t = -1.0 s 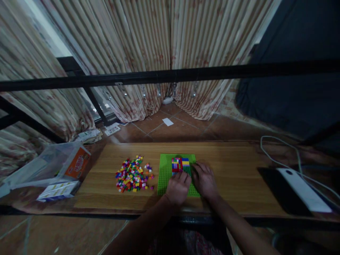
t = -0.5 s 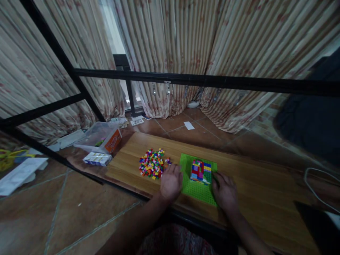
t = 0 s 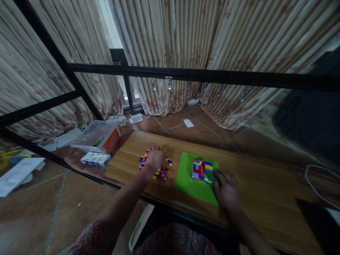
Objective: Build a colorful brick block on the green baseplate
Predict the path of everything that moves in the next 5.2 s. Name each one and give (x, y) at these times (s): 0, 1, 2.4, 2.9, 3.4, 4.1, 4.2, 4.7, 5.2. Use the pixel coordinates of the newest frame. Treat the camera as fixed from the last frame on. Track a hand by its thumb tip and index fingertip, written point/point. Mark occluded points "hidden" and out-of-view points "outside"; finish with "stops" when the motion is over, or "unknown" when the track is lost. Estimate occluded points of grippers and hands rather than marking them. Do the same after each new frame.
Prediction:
left hand: (160, 155)/(162, 153) (199, 173)/(206, 176) (205, 172)/(206, 175) (206, 172)/(204, 172) (207, 172)/(204, 174) (155, 176)/(157, 177) (151, 179)/(152, 179) (157, 180)/(157, 180) (159, 177)/(158, 179)

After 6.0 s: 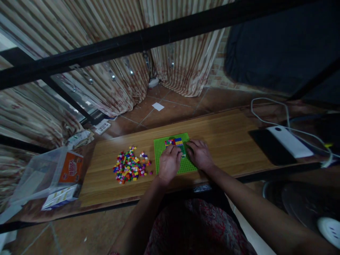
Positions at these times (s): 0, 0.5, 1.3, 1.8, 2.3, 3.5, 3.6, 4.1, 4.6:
left hand: (181, 153)/(182, 154) (179, 153)/(180, 154) (179, 151)/(180, 152) (178, 154)/(180, 155) (179, 160)/(181, 153) (137, 158)/(139, 158) (138, 157)/(140, 158) (141, 157)/(143, 157) (176, 158)/(178, 156)

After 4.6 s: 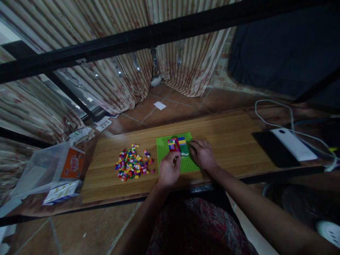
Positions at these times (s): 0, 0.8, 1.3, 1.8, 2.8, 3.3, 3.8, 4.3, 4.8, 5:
left hand: (179, 157)/(182, 155) (185, 156)/(185, 157) (186, 156)/(186, 156) (184, 155)/(184, 155) (183, 157)/(184, 159) (148, 159)/(149, 157) (144, 158)/(144, 158) (170, 161)/(172, 160) (179, 157)/(183, 155) (179, 156)/(182, 153)

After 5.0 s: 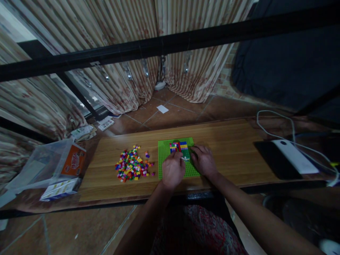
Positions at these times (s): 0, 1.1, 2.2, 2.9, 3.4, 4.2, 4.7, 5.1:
left hand: (180, 160)/(184, 157) (181, 159)/(183, 154) (182, 161)/(185, 162) (170, 173)/(174, 171) (140, 181)/(143, 178) (141, 175)/(144, 172) (142, 173)/(144, 171) (147, 166)/(148, 167)

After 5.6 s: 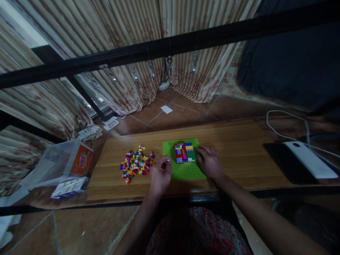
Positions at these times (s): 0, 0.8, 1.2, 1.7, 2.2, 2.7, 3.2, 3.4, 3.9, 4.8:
small white brick: (168, 161) (183, 154) (183, 154) (184, 152) hidden hidden hidden hidden hidden hidden
left hand: (171, 162)/(172, 160) (184, 153)/(187, 154) (184, 154)/(188, 156) (185, 154)/(187, 155) (183, 153)/(187, 154) (183, 153)/(187, 155) (181, 152)/(185, 153) (174, 158)/(178, 157) (135, 181)/(137, 178) (136, 184)/(137, 184)

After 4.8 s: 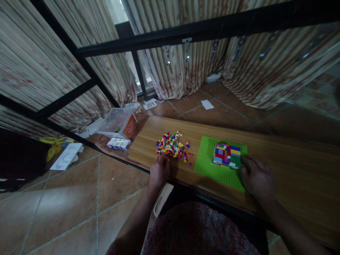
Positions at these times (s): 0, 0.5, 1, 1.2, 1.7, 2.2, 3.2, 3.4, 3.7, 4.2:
small pale pink brick: hidden (179, 163) (179, 157) (180, 154) (181, 153) (216, 156) (228, 155) stops
left hand: (168, 162)/(168, 161) (181, 163)/(181, 165) (181, 156)/(183, 160) (181, 154)/(183, 158) (183, 154)/(184, 154) (216, 157)/(221, 156) (228, 157)/(231, 158) (227, 157)/(231, 157) stops

